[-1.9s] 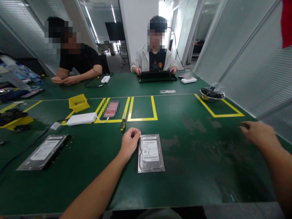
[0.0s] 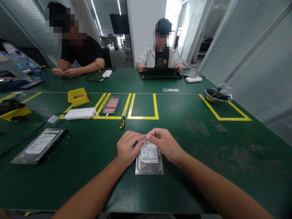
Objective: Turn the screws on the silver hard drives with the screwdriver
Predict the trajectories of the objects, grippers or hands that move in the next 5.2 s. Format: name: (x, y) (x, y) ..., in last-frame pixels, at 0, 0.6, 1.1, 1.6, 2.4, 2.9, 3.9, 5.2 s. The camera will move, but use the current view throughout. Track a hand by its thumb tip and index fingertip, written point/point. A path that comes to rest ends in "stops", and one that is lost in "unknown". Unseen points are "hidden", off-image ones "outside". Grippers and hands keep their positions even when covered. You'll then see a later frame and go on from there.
black and yellow screwdriver: (123, 122) (123, 122) (121, 119) (121, 120) (163, 135) (171, 132) (175, 129) (174, 128)
left hand: (145, 139)/(145, 138) (138, 134)/(138, 136) (138, 131)/(137, 137) (138, 133)/(138, 136) (138, 134)/(139, 133) (138, 131)/(139, 131) (158, 134)/(159, 135) (158, 136)/(159, 132)
right hand: (145, 137)/(147, 139) (141, 128)/(137, 128) (118, 129)/(118, 126) (118, 127)/(118, 123) (159, 147)/(159, 136) (170, 141)/(169, 137) (173, 135)/(171, 131) (172, 136)/(170, 131)

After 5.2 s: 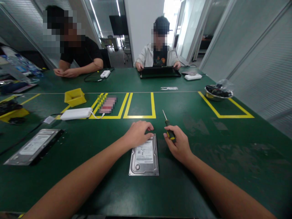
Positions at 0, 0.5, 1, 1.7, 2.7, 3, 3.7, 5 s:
black and yellow screwdriver: (168, 127) (174, 125) (172, 125) (170, 126) (154, 119) (151, 119) (154, 119) (153, 121)
left hand: (153, 135)/(154, 131) (152, 139)/(154, 137) (152, 139)/(155, 136) (152, 140)/(155, 136) (152, 140)/(154, 136) (152, 140)/(154, 137) (151, 139)/(154, 136) (149, 139)/(155, 135)
right hand: (166, 134)/(165, 129) (173, 127)/(173, 119) (176, 122)/(177, 118) (173, 124)/(174, 119) (152, 123)/(149, 113) (150, 122)/(146, 117) (154, 117)/(151, 112) (155, 118)/(149, 115)

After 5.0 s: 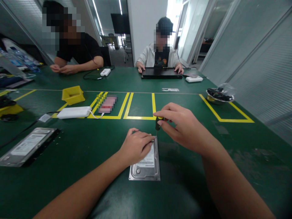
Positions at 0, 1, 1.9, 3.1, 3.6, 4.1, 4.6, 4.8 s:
right hand: (161, 121)/(154, 118) (162, 117)/(156, 114) (161, 118)/(155, 116) (155, 119)/(162, 117) (163, 118)/(156, 118) (162, 119)/(156, 114) (162, 119)/(156, 116) (161, 119)/(155, 117)

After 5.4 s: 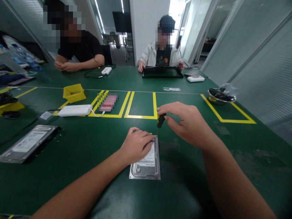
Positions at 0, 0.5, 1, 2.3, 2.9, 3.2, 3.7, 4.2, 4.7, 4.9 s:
black and yellow screwdriver: (160, 122) (160, 122) (160, 122) (162, 122) (162, 122) (168, 117) (163, 112) (164, 117) (168, 122) (170, 123)
left hand: (151, 142)/(157, 138) (151, 142)/(157, 138) (152, 142)/(157, 138) (152, 142)/(157, 138) (152, 142)/(157, 138) (152, 143)/(157, 138) (152, 142)/(157, 138) (158, 154)/(157, 138) stops
right hand: (168, 117)/(159, 114) (168, 117)/(159, 116) (165, 117)/(159, 116) (161, 120)/(159, 116) (162, 121)/(158, 113) (171, 114)/(168, 105) (165, 112)/(166, 111) (167, 119)/(164, 113) (171, 128)/(168, 121) (173, 129)/(170, 121)

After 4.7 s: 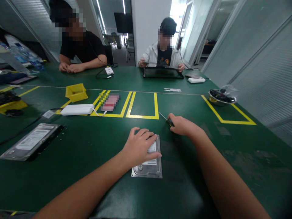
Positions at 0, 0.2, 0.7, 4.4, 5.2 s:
black and yellow screwdriver: (169, 122) (172, 123) (173, 124) (175, 128) (175, 128)
left hand: (161, 155)/(158, 137) (161, 153)/(158, 136) (161, 150)/(158, 133) (142, 139)/(136, 124) (142, 137)/(143, 135)

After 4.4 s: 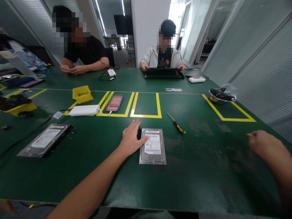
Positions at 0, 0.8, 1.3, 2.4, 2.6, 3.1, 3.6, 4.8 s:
black and yellow screwdriver: (177, 125) (177, 125) (177, 125) (174, 125) (172, 126) stops
tiny metal screw: hidden (150, 129) (149, 131) hidden hidden (142, 143) stops
left hand: (147, 136)/(141, 122) (148, 133)/(149, 131) (147, 135)/(149, 134) (143, 136)/(143, 137) (143, 140)/(144, 141) (142, 142)/(144, 145) stops

